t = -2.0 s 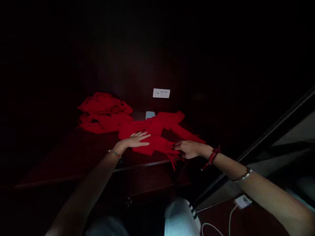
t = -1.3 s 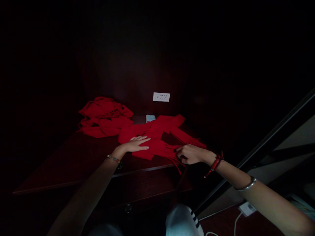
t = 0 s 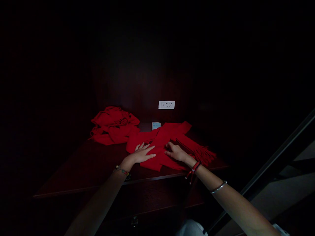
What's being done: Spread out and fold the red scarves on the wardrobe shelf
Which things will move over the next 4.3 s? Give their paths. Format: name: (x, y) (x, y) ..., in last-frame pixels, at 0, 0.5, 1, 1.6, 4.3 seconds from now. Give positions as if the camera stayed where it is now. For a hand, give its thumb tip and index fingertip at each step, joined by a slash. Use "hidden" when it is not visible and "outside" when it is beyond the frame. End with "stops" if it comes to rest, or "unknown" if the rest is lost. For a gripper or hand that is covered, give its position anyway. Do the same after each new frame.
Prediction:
red fringed scarf: (162, 144) (162, 145) (157, 147) (156, 147) (159, 145)
left hand: (155, 155)/(154, 146) (146, 142)/(146, 137) (135, 136)/(135, 134) (135, 136)/(133, 131) unknown
right hand: (166, 153)/(165, 148) (169, 153)/(168, 148) (162, 131)/(164, 129) (167, 131)/(168, 128) (175, 130)/(174, 129)

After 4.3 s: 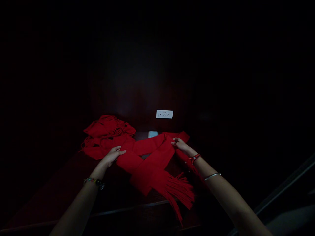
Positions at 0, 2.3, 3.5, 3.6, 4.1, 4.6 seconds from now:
red fringed scarf: (154, 159) (175, 135) (173, 144) (172, 144) (174, 143) (176, 142)
right hand: (171, 143)/(170, 142) (189, 122)/(188, 121) (173, 132)/(176, 128) (174, 132)/(177, 129) (178, 134)/(181, 132) (184, 153)/(183, 147)

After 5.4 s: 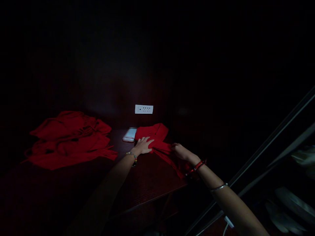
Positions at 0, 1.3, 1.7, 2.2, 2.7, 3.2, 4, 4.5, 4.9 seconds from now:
left hand: (153, 149)/(155, 140) (147, 140)/(146, 136) (146, 140)/(146, 137) (165, 152)/(167, 147) (166, 156)/(169, 151) (164, 155)/(167, 150) (163, 155)/(166, 151) stops
right hand: (172, 151)/(170, 151) (171, 149)/(171, 143) (175, 146)/(174, 139) (172, 160)/(169, 154) (173, 168)/(172, 165) (182, 180)/(185, 181) (174, 168)/(175, 167) (187, 179)/(187, 178) (174, 168)/(171, 165)

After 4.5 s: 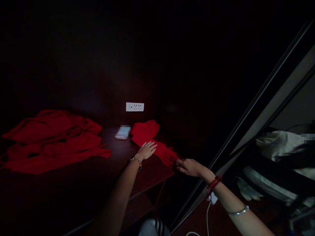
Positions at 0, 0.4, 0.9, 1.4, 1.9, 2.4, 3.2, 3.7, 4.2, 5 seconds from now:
red fringed scarf: (149, 138) (149, 138) (147, 138) (149, 137) (145, 134) (143, 135) (144, 133) (145, 134) stops
left hand: (155, 149)/(157, 145) (155, 150)/(157, 146) (154, 149)/(156, 145) (154, 149)/(156, 144) (136, 130)/(138, 128) (133, 125)/(133, 124) (138, 131)/(137, 127) (141, 134)/(140, 130) (145, 137)/(145, 131) (143, 134)/(136, 130)
right hand: (178, 166)/(178, 166) (166, 159)/(164, 157) (167, 156)/(165, 155) (174, 156)/(171, 155) (153, 138)/(150, 137) (143, 131)/(143, 128) (141, 139)/(144, 133) unknown

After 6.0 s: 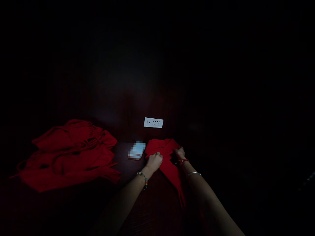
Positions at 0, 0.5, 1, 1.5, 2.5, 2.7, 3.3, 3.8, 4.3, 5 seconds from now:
red fringed scarf: (69, 161) (69, 161) (69, 161) (69, 161) (69, 161) (69, 161) (62, 172) (155, 165) (149, 170) (135, 200)
left hand: (160, 158)/(161, 159) (163, 165)/(164, 160) (166, 170)/(166, 161) (161, 177)/(160, 163) (76, 175)/(67, 164) (71, 170)/(61, 160) (41, 174)/(43, 163) (32, 178)/(35, 165) (96, 168)/(93, 156) (89, 167)/(84, 157)
right hand: (175, 150)/(178, 147) (176, 152)/(177, 149) (168, 149)/(172, 145) (170, 149)/(174, 145) (112, 185)/(116, 177) (109, 182)/(114, 177) (84, 165)/(83, 165) (177, 148)/(176, 145) (139, 172)/(141, 164) (127, 179)/(128, 175)

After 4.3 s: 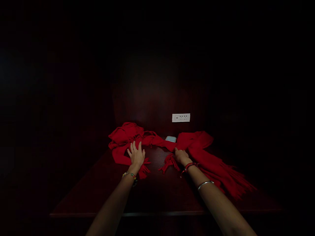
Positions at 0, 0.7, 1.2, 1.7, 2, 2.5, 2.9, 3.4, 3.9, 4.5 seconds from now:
red fringed scarf: (182, 152) (174, 172) (180, 115) (164, 150) (166, 147) (181, 129) (177, 150) (176, 155) stops
left hand: (143, 150)/(140, 142) (139, 150)/(135, 144) (140, 149)/(135, 142) (135, 149)/(131, 142) (141, 146)/(140, 137) (135, 145)/(134, 139) (152, 145)/(153, 141) (157, 158)/(162, 154) (154, 160)/(159, 153) (160, 162)/(161, 156)
right hand: (174, 155)/(175, 150) (166, 159)/(166, 158) (191, 89)/(188, 85) (156, 144)/(157, 137) (152, 147)/(153, 140) (198, 98)/(196, 95) (178, 139)/(177, 135) (169, 150)/(167, 148) (167, 164)/(166, 160) (167, 165)/(167, 163)

